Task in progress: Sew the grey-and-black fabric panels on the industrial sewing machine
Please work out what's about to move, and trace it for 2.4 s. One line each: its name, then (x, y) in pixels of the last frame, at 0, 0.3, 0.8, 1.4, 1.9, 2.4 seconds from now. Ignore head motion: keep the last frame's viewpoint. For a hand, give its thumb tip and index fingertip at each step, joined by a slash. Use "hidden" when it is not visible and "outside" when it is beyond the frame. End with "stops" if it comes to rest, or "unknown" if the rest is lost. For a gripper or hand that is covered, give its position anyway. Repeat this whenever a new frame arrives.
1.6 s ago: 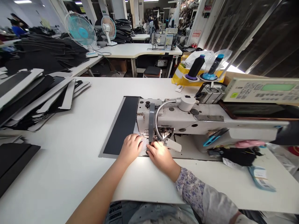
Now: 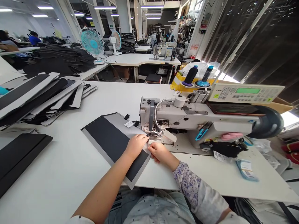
grey panel with black band and tabs: (117, 141) (116, 140) (116, 138) (120, 125) (122, 118) (112, 128)
left hand: (144, 140)/(149, 138) (146, 154)/(149, 148) (146, 156)/(151, 151) (141, 143)/(147, 141) (141, 134)/(144, 136) (140, 133)/(142, 132)
right hand: (148, 149)/(151, 152) (150, 153)/(153, 155) (150, 154)/(151, 156) (148, 145)/(148, 144) (149, 140)/(149, 138) (148, 139)/(150, 138)

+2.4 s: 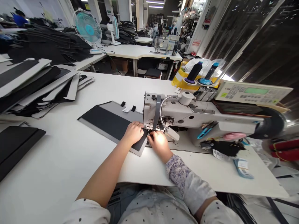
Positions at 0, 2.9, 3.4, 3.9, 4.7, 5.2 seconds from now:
grey panel with black band and tabs: (114, 124) (197, 153) (197, 153) (104, 163) (101, 170) (102, 173)
long light grey fabric strip: hidden hidden outside (124, 167) (130, 173) (132, 178)

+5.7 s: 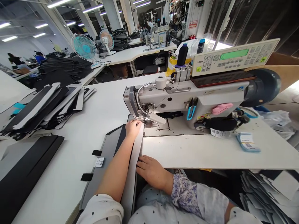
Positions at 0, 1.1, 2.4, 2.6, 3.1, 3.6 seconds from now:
grey panel with black band and tabs: (107, 163) (113, 150) (122, 128) (122, 123) (123, 116) (125, 106)
long light grey fabric strip: (134, 165) (132, 167) (140, 125) (140, 125) (140, 125) (140, 105)
left hand: (140, 123)/(141, 124) (140, 136)/(142, 130) (139, 135)/(143, 130) (138, 139)/(142, 134) (138, 135)/(142, 134) (137, 129)/(141, 126)
right hand: (139, 173)/(137, 172) (142, 153)/(141, 154) (144, 156)/(139, 154) (145, 149)/(141, 149) (145, 138)/(142, 136) (145, 134)/(142, 132)

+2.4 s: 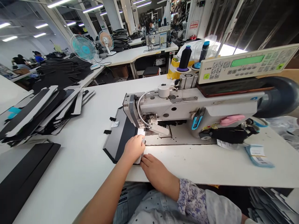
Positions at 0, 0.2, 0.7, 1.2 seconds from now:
grey panel with black band and tabs: (121, 136) (122, 131) (123, 122) (125, 112)
long light grey fabric strip: (141, 133) (141, 133) (141, 132) (141, 111)
left hand: (140, 143)/(144, 138) (138, 148)/(143, 142) (139, 143)/(143, 141) (137, 136)/(142, 133)
right hand: (145, 168)/(140, 165) (146, 160)/(142, 159) (146, 147)/(143, 144) (147, 142)/(143, 139)

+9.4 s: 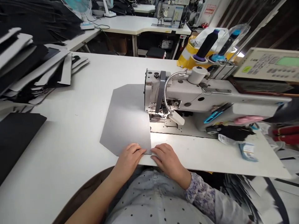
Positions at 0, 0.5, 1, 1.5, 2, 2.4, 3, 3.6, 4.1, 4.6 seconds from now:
grey panel with cut corners: (128, 119) (126, 117) (129, 102) (130, 96) (130, 94) (130, 94) (116, 106) (101, 141) (101, 138) (105, 140)
left hand: (142, 154)/(147, 151) (142, 150)/(145, 151) (143, 127)/(146, 127) (143, 120)/(146, 121) (143, 117)/(146, 118) (143, 117)/(146, 118) (129, 128)/(127, 130) (146, 127)/(150, 121) stops
right hand: (153, 155)/(151, 151) (151, 149)/(152, 152) (151, 130)/(149, 127) (151, 124)/(149, 120) (152, 124)/(150, 120) (151, 123)/(150, 119) (151, 123)/(152, 125) (148, 128)/(150, 130) (148, 127)/(151, 131) (148, 126)/(153, 131)

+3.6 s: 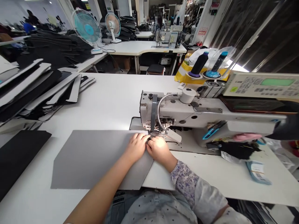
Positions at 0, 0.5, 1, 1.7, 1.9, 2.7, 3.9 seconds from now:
grey panel with cut corners: (100, 159) (100, 156) (104, 157) (117, 159) (115, 161) (103, 166) (108, 169)
wide black fabric strip: (20, 156) (20, 156) (20, 156) (1, 171) (2, 171) (104, 148) (112, 149)
left hand: (145, 142)/(150, 137) (144, 141)/(149, 136) (147, 142)/(150, 136) outside outside (132, 152)/(142, 143) (98, 147)/(95, 139)
right hand: (148, 144)/(149, 146) (148, 143)/(151, 147) (148, 142)/(152, 147) (147, 148)/(155, 151) (147, 147)/(155, 150) (150, 141)/(152, 145) (129, 185)/(128, 184)

